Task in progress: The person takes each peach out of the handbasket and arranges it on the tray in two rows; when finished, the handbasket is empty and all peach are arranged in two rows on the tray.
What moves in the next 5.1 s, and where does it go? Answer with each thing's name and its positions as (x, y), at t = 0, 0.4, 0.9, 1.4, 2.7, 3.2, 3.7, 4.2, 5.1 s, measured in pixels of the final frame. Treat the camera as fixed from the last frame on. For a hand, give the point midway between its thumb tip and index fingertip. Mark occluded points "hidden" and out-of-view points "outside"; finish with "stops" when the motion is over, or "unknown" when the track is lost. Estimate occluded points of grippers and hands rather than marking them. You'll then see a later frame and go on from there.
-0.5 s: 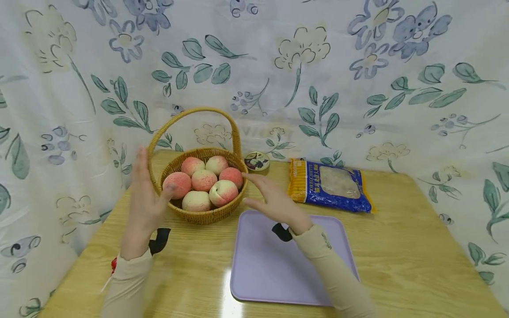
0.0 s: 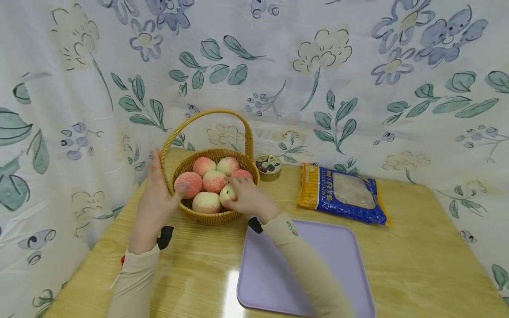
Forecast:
pink and cream peach: (230, 195) (228, 194) (240, 185) (275, 221) (256, 222) stops
pink and cream peach: (214, 181) (214, 181) (214, 181) (214, 181) (214, 181) (214, 181) (214, 181) (214, 181) (220, 172)
right hand: (219, 190) (217, 196) (232, 186) (263, 217) (252, 202) (215, 174) (199, 169) (201, 178) (210, 164)

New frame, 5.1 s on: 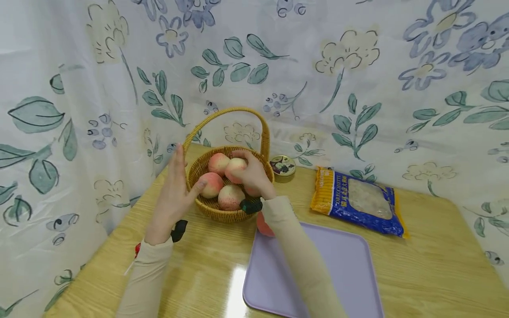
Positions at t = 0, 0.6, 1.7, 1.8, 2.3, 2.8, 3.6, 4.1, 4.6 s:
pink and cream peach: (236, 170) (299, 197) (300, 223) stops
pink and cream peach: (231, 198) (231, 198) (231, 198) (231, 198) (231, 198) (231, 198) (231, 198) (224, 194) (229, 186)
right hand: (227, 162) (288, 190) (287, 213) (287, 213) (299, 204) (273, 180) (220, 174) (211, 200) (218, 181)

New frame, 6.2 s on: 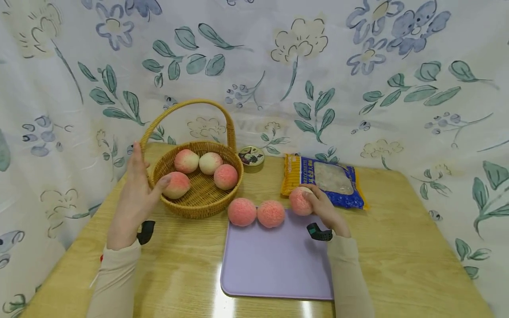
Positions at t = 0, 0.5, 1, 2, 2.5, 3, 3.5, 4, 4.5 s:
pink and cream peach: (301, 201) (297, 208) (296, 215) (296, 218) stops
pink and cream peach: (176, 185) (176, 185) (176, 185) (176, 185) (176, 185) (176, 185) (175, 187) (188, 172) (243, 166)
right hand: (296, 189) (293, 198) (295, 203) (244, 168) (193, 161) (175, 165) (158, 180) (175, 166) (236, 161)

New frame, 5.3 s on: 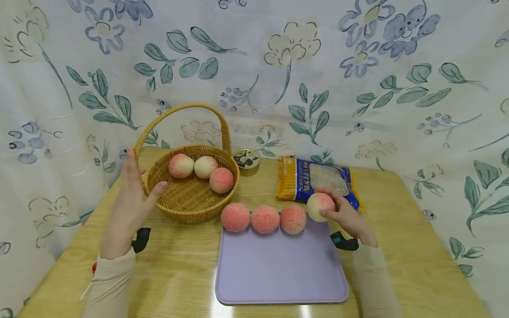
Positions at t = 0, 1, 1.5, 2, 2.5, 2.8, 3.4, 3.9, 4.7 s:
pink and cream peach: (321, 207) (325, 222) (323, 226) (321, 232) stops
pink and cream peach: (221, 180) (221, 180) (221, 180) (221, 180) (221, 180) (221, 180) (219, 182) (204, 193) (216, 176)
right hand: (312, 200) (314, 209) (312, 210) (316, 211) (286, 172) (235, 159) (204, 164) (191, 184) (205, 170)

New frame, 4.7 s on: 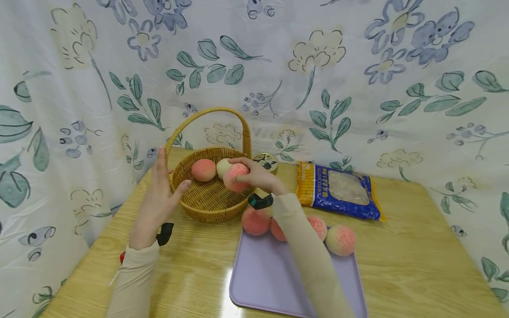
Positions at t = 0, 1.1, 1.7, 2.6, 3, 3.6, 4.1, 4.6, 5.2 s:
pink and cream peach: (237, 178) (248, 248) stops
pink and cream peach: (204, 170) (204, 170) (204, 170) (204, 170) (204, 170) (202, 168) (204, 167) (201, 167) (276, 216)
right hand: (226, 171) (238, 244) (241, 242) (237, 186) (218, 158) (192, 161) (191, 169) (192, 165) (264, 214)

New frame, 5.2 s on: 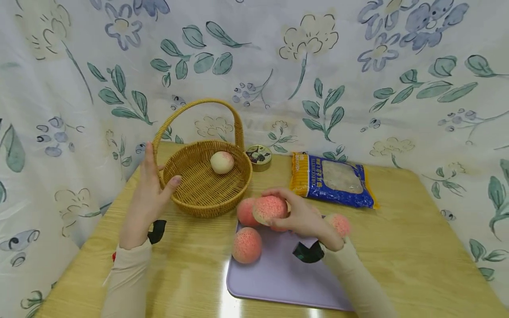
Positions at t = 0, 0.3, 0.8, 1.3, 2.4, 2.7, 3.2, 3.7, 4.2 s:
pink and cream peach: (270, 210) (275, 235) (275, 249) (270, 247) stops
pink and cream peach: (222, 162) (222, 162) (222, 162) (222, 162) (222, 162) (222, 162) (211, 167) (229, 151) (291, 189)
right hand: (258, 208) (264, 235) (262, 249) (273, 234) (217, 141) (207, 146) (204, 161) (221, 148) (281, 187)

